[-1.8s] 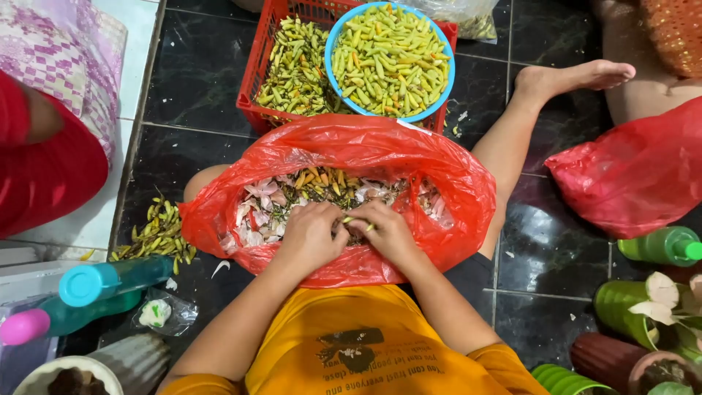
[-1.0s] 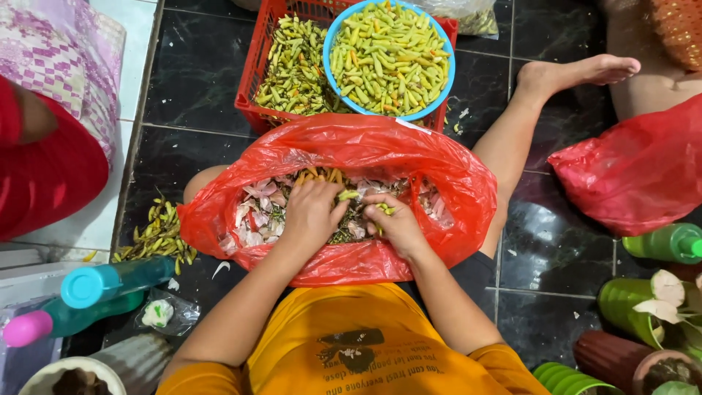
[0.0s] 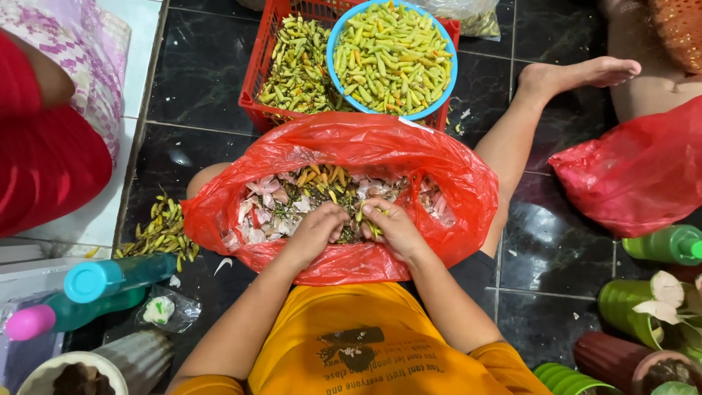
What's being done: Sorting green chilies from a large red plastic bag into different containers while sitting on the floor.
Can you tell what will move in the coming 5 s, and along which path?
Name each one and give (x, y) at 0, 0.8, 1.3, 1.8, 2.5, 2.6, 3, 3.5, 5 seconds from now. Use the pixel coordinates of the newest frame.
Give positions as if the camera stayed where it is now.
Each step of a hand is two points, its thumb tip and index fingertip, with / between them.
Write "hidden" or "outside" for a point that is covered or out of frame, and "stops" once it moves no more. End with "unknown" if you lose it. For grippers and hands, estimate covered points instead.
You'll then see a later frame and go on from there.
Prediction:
handful of green chilies: (373, 221) (378, 222) (371, 221) (367, 228) (374, 229) (376, 229) (375, 230) (390, 223) (386, 222)
left hand: (338, 215)/(345, 217) (337, 209)/(352, 213) (329, 198)/(342, 185) (333, 205)/(349, 194) (345, 217)/(347, 232) (345, 221)/(349, 236) (347, 216)/(350, 225) (343, 243)/(347, 225) (341, 224)/(346, 206)
right hand: (365, 207)/(359, 206) (375, 204)/(369, 198) (353, 225)/(356, 198) (349, 228)/(346, 222) (362, 226)/(357, 220) (362, 229)/(357, 228) (366, 227)/(362, 219) (387, 214)/(384, 208) (377, 217)/(375, 189)

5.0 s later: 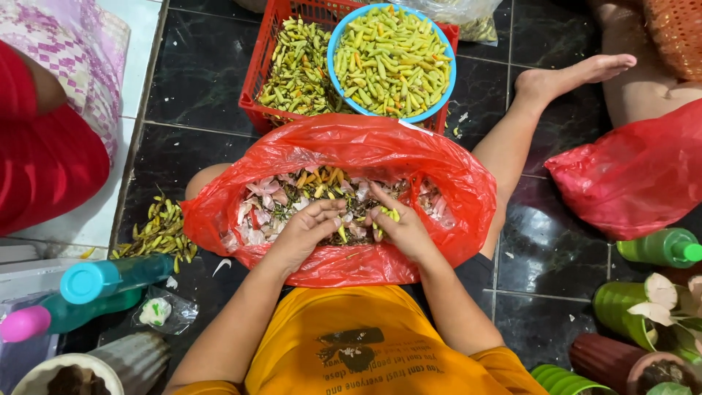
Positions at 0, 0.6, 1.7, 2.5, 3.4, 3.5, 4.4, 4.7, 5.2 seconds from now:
handful of green and yellow chilies: hidden hidden hidden hidden hidden hidden (348, 174) (349, 190) (350, 198)
left hand: (339, 221)/(344, 203) (343, 213)/(344, 209) (345, 239)/(351, 224) (349, 234)/(353, 225) (346, 219)/(341, 227) (337, 209)/(333, 218) (334, 187)/(334, 178) (337, 210)/(340, 207) (335, 222)/(344, 223)
right hand: (375, 214)/(373, 186) (357, 222)/(357, 209) (397, 34)/(406, 11) (379, 29)/(381, 18) (392, 7)/(392, 9) (398, 13)/(400, 15) (348, 184)/(349, 178) (350, 194)/(351, 180) (356, 189)/(351, 185)

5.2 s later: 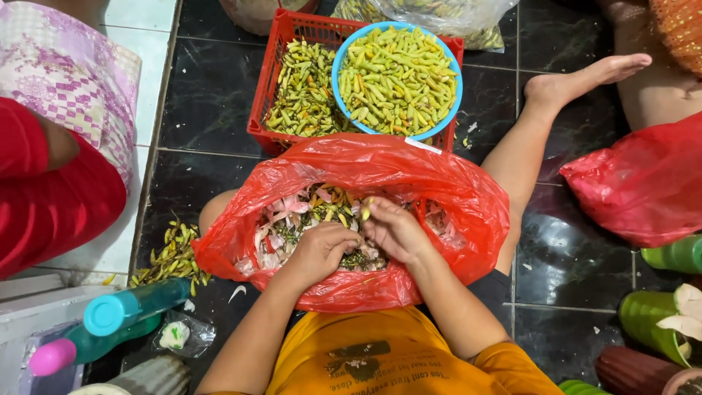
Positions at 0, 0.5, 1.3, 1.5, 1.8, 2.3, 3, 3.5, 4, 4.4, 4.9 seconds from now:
handful of green and yellow chilies: (366, 214) (383, 198) (361, 215) (369, 204) (380, 215) (377, 213) (359, 221) (347, 237) (352, 226) (346, 234) (367, 218)
left hand: (353, 240)/(362, 241) (339, 199)/(336, 196) (333, 213)/(336, 213) (326, 210)/(329, 216) (334, 203)/(323, 206) (332, 200)/(326, 191) (335, 228)/(339, 233) (336, 236)/(333, 245) (334, 239)/(335, 235) (340, 249)/(341, 242) (319, 194)/(322, 189)
right hand: (372, 205)/(367, 201) (393, 195)/(391, 184) (346, 216)/(343, 209) (360, 204)/(358, 197) (379, 198)/(373, 190) (357, 212)/(356, 201) (349, 222)/(351, 215) (347, 226)/(344, 227) (345, 224)/(341, 220) (347, 222)/(341, 228) (366, 207)/(361, 200)

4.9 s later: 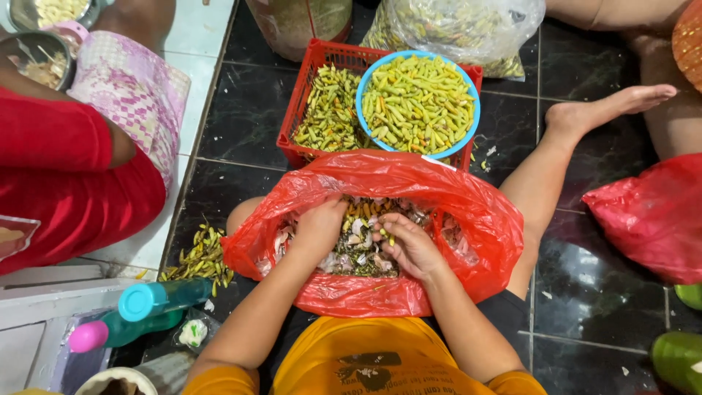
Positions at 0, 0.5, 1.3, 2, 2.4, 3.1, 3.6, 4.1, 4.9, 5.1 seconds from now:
handful of green and yellow chilies: (388, 236) (386, 229) (382, 238) (383, 236) (382, 232) (379, 226) (387, 227) (389, 220) (381, 228) (377, 229)
left hand: (344, 212)/(347, 208) (369, 230)/(368, 223) (355, 257)/(360, 251) (348, 216)/(345, 205) (362, 225)/(359, 224) (353, 244)/(354, 238) (336, 218)/(330, 209) (346, 227)/(341, 220) (357, 234)/(358, 242) (355, 230)/(356, 240)
right hand: (387, 225)/(383, 219) (375, 230)/(375, 217) (385, 226)/(382, 222) (383, 223)/(379, 221) (369, 231)/(372, 222) (383, 224)/(377, 215) (390, 221)/(382, 210) (381, 217)/(377, 211) (373, 228)/(370, 218) (373, 228)/(368, 223)

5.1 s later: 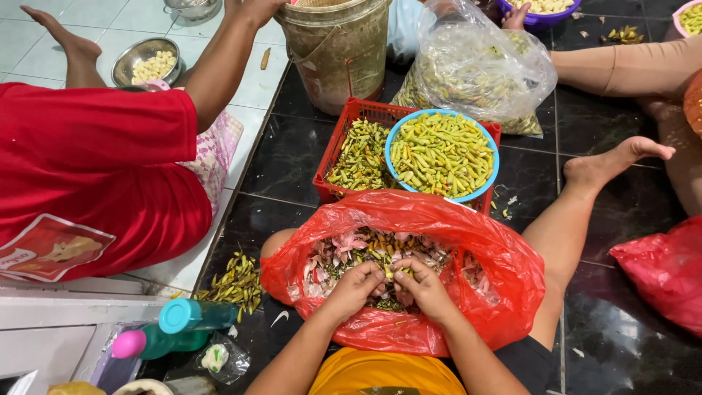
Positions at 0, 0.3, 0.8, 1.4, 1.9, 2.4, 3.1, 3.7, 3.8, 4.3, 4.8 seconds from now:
handful of green and yellow chilies: (404, 273) (402, 283) (417, 272) (416, 266) (408, 272) (410, 275) (405, 281) (418, 272) (418, 270) (420, 276) (420, 283)
left hand: (382, 271)/(383, 281) (386, 272)/(386, 282) (380, 253)/(383, 249) (386, 263)/(383, 258) (389, 268)/(390, 259) (387, 271)/(389, 267) (391, 270)/(389, 266) (392, 272)/(389, 270) (391, 269)/(390, 273) (390, 276)/(392, 279) (394, 293)/(394, 291)
right hand: (399, 273)/(395, 268) (399, 272)/(394, 267) (421, 256)/(415, 254) (411, 260)/(409, 255) (391, 279)/(390, 263) (397, 276)/(395, 272) (406, 263)/(394, 270) (401, 276)/(400, 271) (402, 272)/(402, 271) (404, 277)/(405, 277) (414, 269)/(413, 273)

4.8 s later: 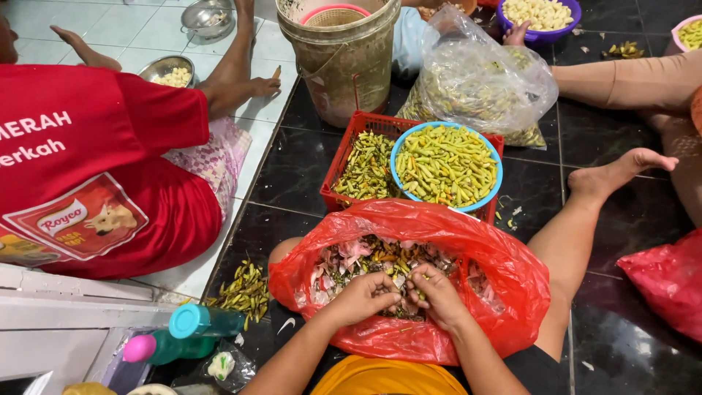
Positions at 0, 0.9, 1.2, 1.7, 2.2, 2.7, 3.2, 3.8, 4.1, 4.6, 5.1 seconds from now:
handful of green and yellow chilies: (420, 289) (428, 287) (426, 287) (425, 292) (423, 290) (431, 294) (421, 291) (412, 304) (410, 306) (436, 295) (444, 296)
left hand: (394, 299)/(394, 297) (243, 107)/(222, 66) (244, 109)/(225, 74) (250, 127)/(233, 91) (300, 162)/(300, 143) (388, 269)/(384, 267) (390, 282)/(386, 275) (397, 289)/(395, 292) (396, 288)/(394, 298) (380, 316)/(389, 298) (311, 203)/(317, 200)
right hand: (414, 275)/(413, 279) (419, 275)/(418, 278) (417, 275)/(416, 280) (418, 276)/(414, 283) (417, 272)/(416, 271) (430, 275)/(425, 272) (405, 288)/(405, 283) (400, 312)/(402, 305) (398, 311)/(399, 307) (433, 289)/(430, 287) (442, 287)/(437, 289)

